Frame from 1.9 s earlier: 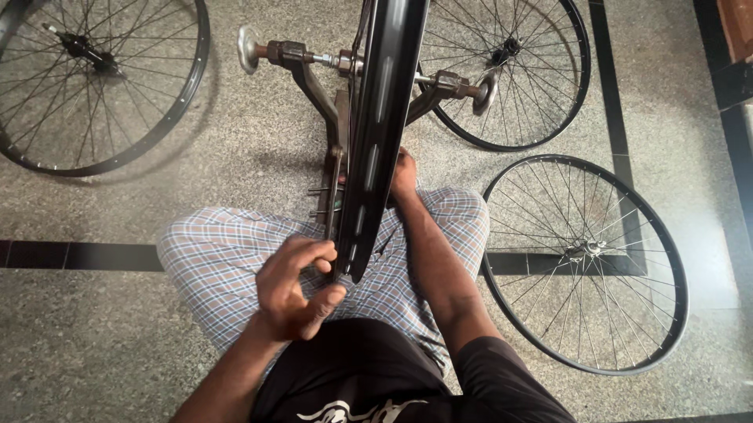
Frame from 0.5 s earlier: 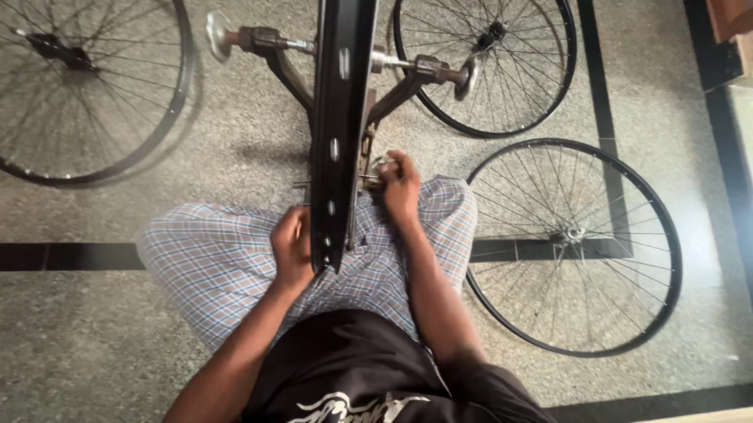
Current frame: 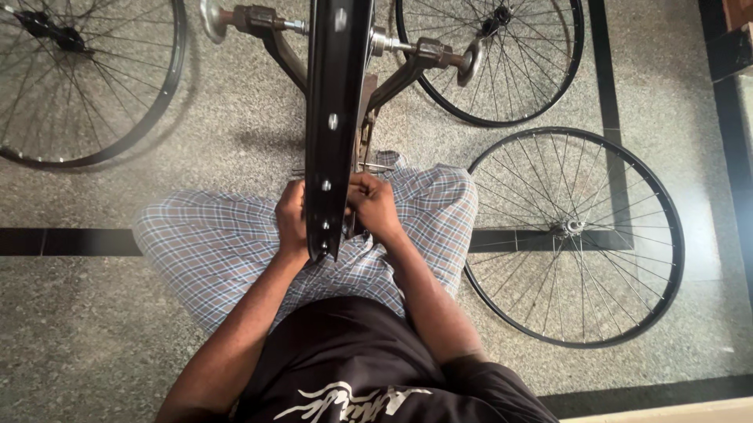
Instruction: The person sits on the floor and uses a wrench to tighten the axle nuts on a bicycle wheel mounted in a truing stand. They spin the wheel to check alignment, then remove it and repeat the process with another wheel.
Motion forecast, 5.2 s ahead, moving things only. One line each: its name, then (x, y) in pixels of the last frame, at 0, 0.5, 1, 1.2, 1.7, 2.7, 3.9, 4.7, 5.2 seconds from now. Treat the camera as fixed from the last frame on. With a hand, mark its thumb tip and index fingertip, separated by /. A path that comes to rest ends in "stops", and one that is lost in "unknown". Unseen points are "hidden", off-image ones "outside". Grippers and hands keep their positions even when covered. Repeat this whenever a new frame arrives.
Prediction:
black bicycle wheel with wide rim: (334, 112) (334, 116) (338, 113) (341, 113) (330, 114) (334, 112) (335, 114) (350, 116) (342, 117)
left hand: (338, 203)/(318, 188) (328, 196)/(340, 200) (339, 211)/(334, 203) (334, 207)/(335, 199) (343, 184)/(335, 162) (346, 212)/(337, 204) (334, 202)/(337, 185) (332, 202)/(329, 197) (334, 212)/(341, 210)
right hand: (347, 191)/(342, 186) (350, 198)/(343, 197) (347, 223)/(341, 200) (336, 224)/(333, 206) (351, 190)/(352, 177) (336, 235)/(340, 222) (371, 194)/(366, 165) (350, 203)/(344, 194) (335, 242)/(333, 233)

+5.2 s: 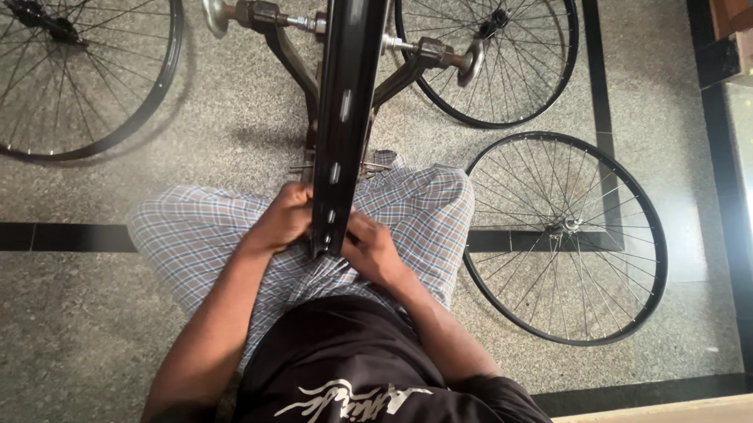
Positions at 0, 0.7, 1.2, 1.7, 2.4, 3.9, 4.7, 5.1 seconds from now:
black bicycle wheel with wide rim: (345, 112) (348, 102) (357, 100) (372, 98) stops
left hand: (336, 207)/(343, 205) (345, 201)/(334, 184) (340, 187)/(321, 142) (337, 183)/(319, 143) (306, 156)/(365, 69) (314, 207)/(309, 202) (324, 211)/(316, 189) (324, 213)/(317, 191)
right hand: (336, 237)/(334, 228) (344, 204)/(339, 187) (387, 183)/(381, 163) (384, 144)/(382, 140) (375, 135)/(363, 130) (373, 136)/(366, 138) stops

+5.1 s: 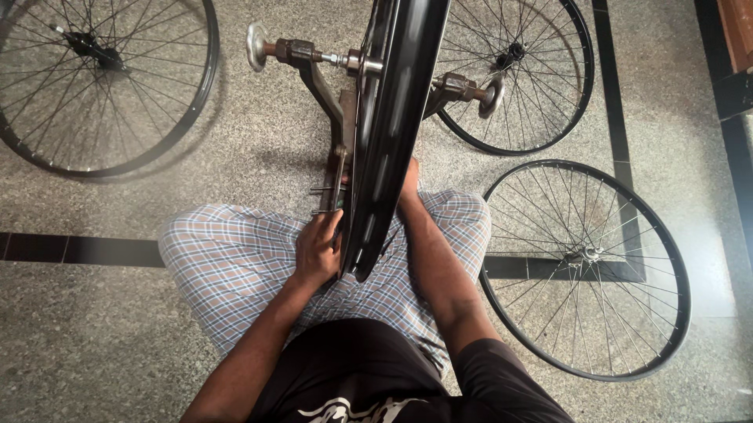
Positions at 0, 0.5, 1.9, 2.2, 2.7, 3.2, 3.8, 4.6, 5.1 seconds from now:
black bicycle wheel with wide rim: (391, 121) (391, 121) (392, 127) (399, 123) (395, 120) (394, 118) (407, 106) stops
left hand: (344, 230)/(338, 209) (349, 235)/(340, 213) (393, 153)/(399, 54) (319, 210)/(336, 219) (330, 222)/(326, 220) (340, 230)/(337, 210) (258, 54)/(243, 34) (281, 6)/outside (304, 8)/(288, 4)
right hand: (390, 157)/(385, 160) (386, 162)/(386, 160) (399, 150)/(386, 146) (415, 148)/(390, 144) (398, 142)/(386, 137) (401, 141)/(391, 135) (445, 150)/(446, 138) (500, 58)/(489, 88) (489, 57)/(484, 74)

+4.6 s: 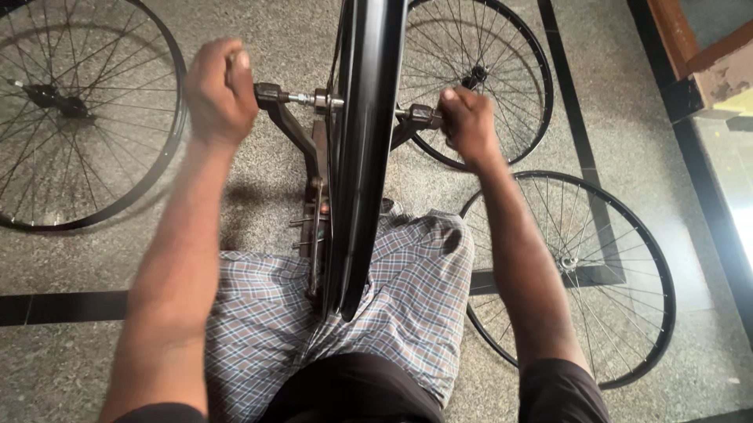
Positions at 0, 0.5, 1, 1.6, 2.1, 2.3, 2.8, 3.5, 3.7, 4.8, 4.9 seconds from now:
left hand: (237, 53)/(242, 46) (260, 52)/(244, 49) (268, 52)/(253, 61) (259, 48)/(239, 55) (243, 51)/(233, 50) (245, 54)/(237, 61) (373, 39)/(383, 17) (308, 244)/(304, 239) (308, 245)/(304, 238) (316, 265)/(312, 244) (318, 267)/(314, 244)
right hand: (450, 85)/(444, 112) (439, 85)/(437, 101) (442, 93)/(438, 103) (434, 98)/(434, 110) (437, 79)/(436, 89) (474, 124)/(473, 111) (369, 194)/(374, 183) (365, 174)/(370, 171) stops

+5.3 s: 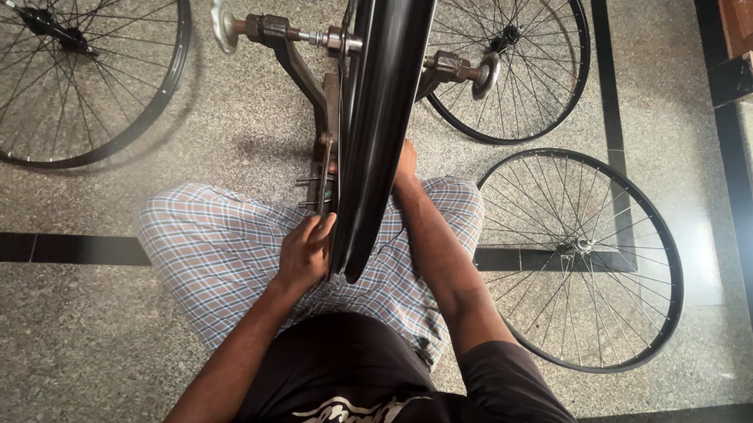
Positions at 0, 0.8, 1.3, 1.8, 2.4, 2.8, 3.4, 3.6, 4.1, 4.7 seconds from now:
black bicycle wheel with wide rim: (378, 121) (375, 121) (378, 121) (376, 120) (376, 119) (372, 120) (375, 120) (371, 120) (369, 117) (360, 119)
left hand: (332, 236)/(332, 215) (335, 235)/(334, 218) (335, 232)/(333, 213) (335, 233)/(331, 213) (334, 232)/(331, 212) (332, 230)/(340, 217) (337, 279)/(324, 254) (350, 274)/(334, 266) (334, 237)/(338, 229) (333, 186)/(334, 163)
right hand: (379, 144)/(382, 143) (379, 145)/(386, 144) (378, 143)/(385, 145) (378, 146)/(387, 143) (379, 145)/(386, 144) (377, 141)/(384, 145) (380, 141)/(385, 143) (380, 139)/(386, 138) (381, 138)/(386, 134) (387, 172)/(387, 159)

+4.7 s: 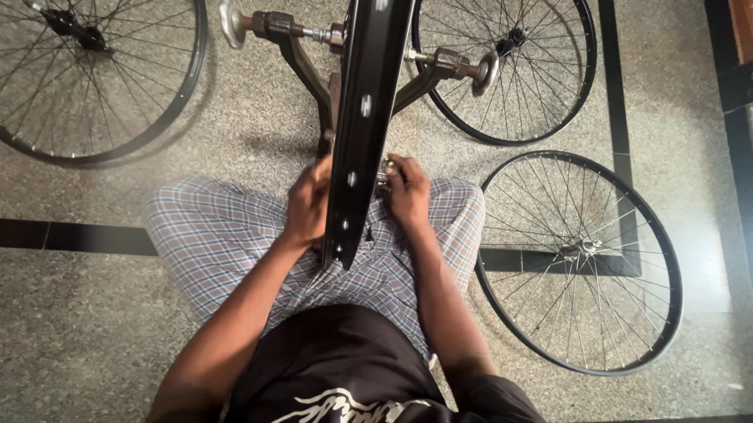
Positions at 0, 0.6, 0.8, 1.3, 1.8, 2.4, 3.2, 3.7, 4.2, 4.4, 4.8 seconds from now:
black bicycle wheel with wide rim: (364, 115) (358, 122) (360, 122) (363, 125) (386, 122) (369, 120) (360, 123) (374, 122) stops
left hand: (336, 182)/(337, 159) (333, 183)/(346, 170) (336, 189)/(336, 194) (336, 212)/(339, 218) (353, 218)/(343, 208) (355, 186)/(345, 153) (342, 185)/(346, 164) (347, 197)/(347, 203) (354, 194)/(341, 200) (354, 194)/(345, 196) (333, 168)/(330, 185)
right hand: (390, 169)/(391, 157) (354, 188)/(347, 186) (354, 196)/(349, 194) (351, 236)/(346, 226) (352, 234)/(350, 228) (360, 215)/(358, 209) (344, 200)/(348, 188) (350, 205)/(348, 197) (358, 209)/(357, 203) (357, 208)/(357, 202) (363, 175)/(362, 165)

